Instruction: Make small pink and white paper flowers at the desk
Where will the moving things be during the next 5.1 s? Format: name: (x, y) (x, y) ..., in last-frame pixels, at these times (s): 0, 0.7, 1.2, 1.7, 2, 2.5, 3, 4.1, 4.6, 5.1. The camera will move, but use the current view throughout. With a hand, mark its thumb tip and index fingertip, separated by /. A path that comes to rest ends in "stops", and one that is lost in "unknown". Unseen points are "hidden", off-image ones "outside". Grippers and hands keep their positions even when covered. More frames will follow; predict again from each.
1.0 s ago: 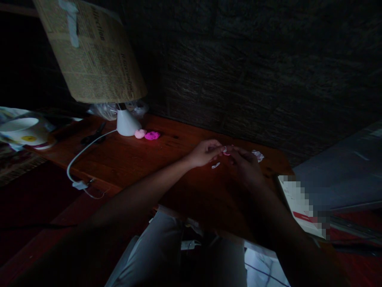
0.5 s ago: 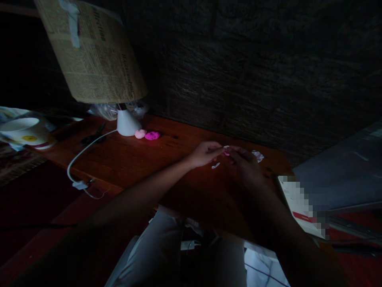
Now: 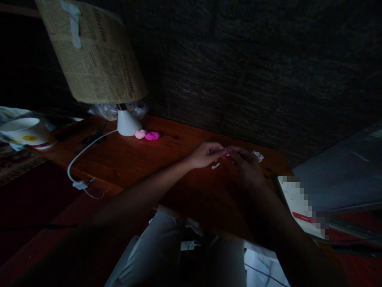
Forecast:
folded white paper strip: (215, 166) (215, 166) (220, 163) (223, 160) (225, 154) (221, 149) (221, 144) (228, 145) stops
left hand: (231, 152)/(225, 157) (231, 153)/(224, 159) (225, 166)/(222, 167) (223, 162)/(226, 162) (226, 152)/(229, 153) (227, 152)/(224, 151) (224, 148)/(222, 142) (228, 152)/(224, 145) stops
right hand: (227, 150)/(225, 150) (226, 150)/(225, 153) (228, 147)/(228, 152) (227, 150)/(228, 145) (233, 148)/(236, 144) (233, 147)/(232, 145) stops

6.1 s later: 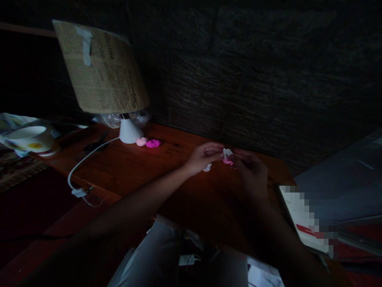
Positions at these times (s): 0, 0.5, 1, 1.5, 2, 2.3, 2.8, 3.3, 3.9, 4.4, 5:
right hand: (230, 156)/(233, 152) (229, 157)/(231, 153) (231, 157)/(233, 153) (228, 158)/(228, 156) stops

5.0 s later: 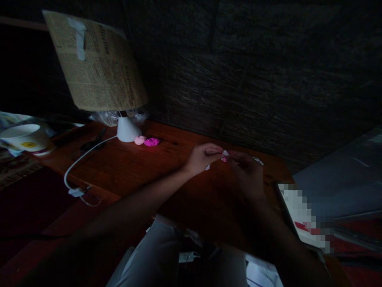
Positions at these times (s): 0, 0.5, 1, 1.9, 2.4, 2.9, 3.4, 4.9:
left hand: (227, 158)/(222, 153) (227, 156)/(224, 149) (226, 155)/(223, 149) (227, 156)/(224, 150) (227, 156)/(224, 149) (227, 156)/(224, 150) (227, 156)/(224, 148) (228, 157)/(224, 145)

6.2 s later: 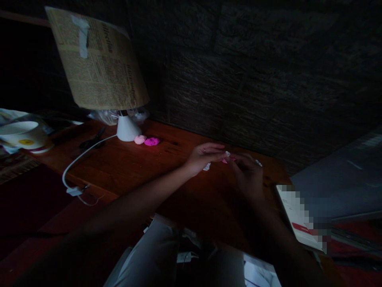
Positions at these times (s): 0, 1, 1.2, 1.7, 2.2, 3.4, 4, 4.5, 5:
folded white paper strip: (227, 155) (228, 157) (228, 156) (227, 153) (227, 152) (228, 155) (228, 157) (217, 171) (218, 178)
left hand: (227, 156)/(225, 148) (226, 154)/(225, 148) (227, 154)/(225, 148) (227, 157)/(225, 149) (226, 153)/(226, 147) (229, 161)/(227, 152) (231, 162)/(227, 155) (210, 161)/(208, 160) (213, 166)/(215, 159)
right hand: (227, 160)/(225, 157) (228, 157)/(226, 159) (228, 159)/(226, 158) (225, 160)/(225, 158) (228, 157)/(224, 158) (223, 160)/(221, 159) (222, 162)/(219, 158) (219, 174)/(216, 174) (222, 168)/(218, 168)

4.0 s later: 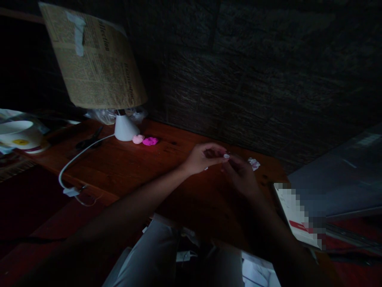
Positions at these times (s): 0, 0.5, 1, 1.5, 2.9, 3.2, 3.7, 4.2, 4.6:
folded white paper strip: (226, 156) (216, 170) (217, 178) stops
white paper scrap: hidden hidden (210, 159) (217, 155) (218, 157) (218, 158) (213, 157) (212, 158) hidden
left hand: (230, 161)/(226, 154) (209, 160)/(207, 159) (211, 165)/(214, 158) (220, 160)/(218, 154) (220, 162)/(220, 157) (218, 158)/(218, 155) (218, 163)/(220, 159) (216, 165)/(220, 162) (208, 164)/(212, 164)
right hand: (221, 162)/(218, 158) (218, 173)/(215, 173) (221, 167)/(217, 167) (220, 162)/(217, 160) (222, 162)/(219, 163) (223, 160)/(220, 161) (220, 164)/(215, 162) (224, 161)/(221, 161) (222, 161)/(218, 158)

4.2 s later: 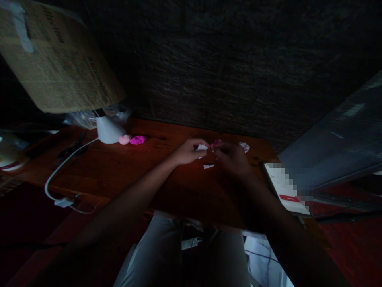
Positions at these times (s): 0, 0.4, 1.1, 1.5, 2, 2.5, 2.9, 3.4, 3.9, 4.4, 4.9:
left hand: (207, 154)/(210, 151) (200, 154)/(203, 154) (214, 152)/(214, 147) (211, 145)/(211, 146) (215, 149)/(215, 147) (214, 153)/(216, 148) (213, 150)/(214, 147) (214, 146)/(214, 147) (213, 146)/(213, 147) (214, 149)/(214, 147) (215, 152)/(217, 145)

